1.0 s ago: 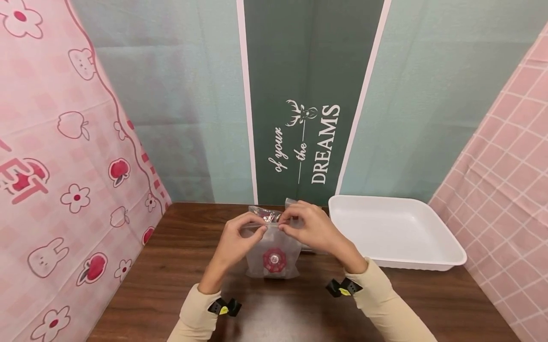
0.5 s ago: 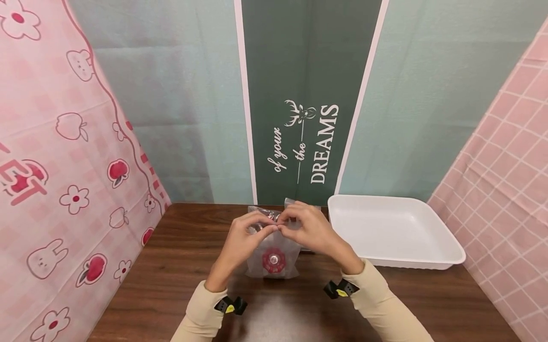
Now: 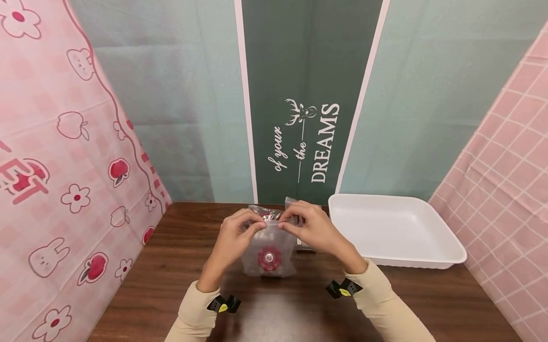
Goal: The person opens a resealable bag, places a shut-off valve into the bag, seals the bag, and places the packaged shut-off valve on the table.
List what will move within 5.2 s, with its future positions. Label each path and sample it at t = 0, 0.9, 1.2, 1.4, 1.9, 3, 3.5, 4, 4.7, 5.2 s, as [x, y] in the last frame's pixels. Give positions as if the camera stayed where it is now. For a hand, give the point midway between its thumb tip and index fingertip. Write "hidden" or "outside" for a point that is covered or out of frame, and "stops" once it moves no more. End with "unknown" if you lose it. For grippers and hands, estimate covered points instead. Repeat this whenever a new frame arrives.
clear resealable bag with red-handled valve: [269, 251] [266, 249] [266, 248] [266, 248] [266, 245] [268, 250] [266, 265] [265, 255] [247, 241] [238, 231]
left hand: [271, 227] [268, 224] [268, 224] [268, 223] [255, 230] [262, 255] [271, 269] [266, 263] [249, 252] [237, 244]
right hand: [284, 228] [291, 225] [291, 224] [292, 223] [295, 220] [282, 263] [278, 265] [278, 265] [264, 257] [253, 256]

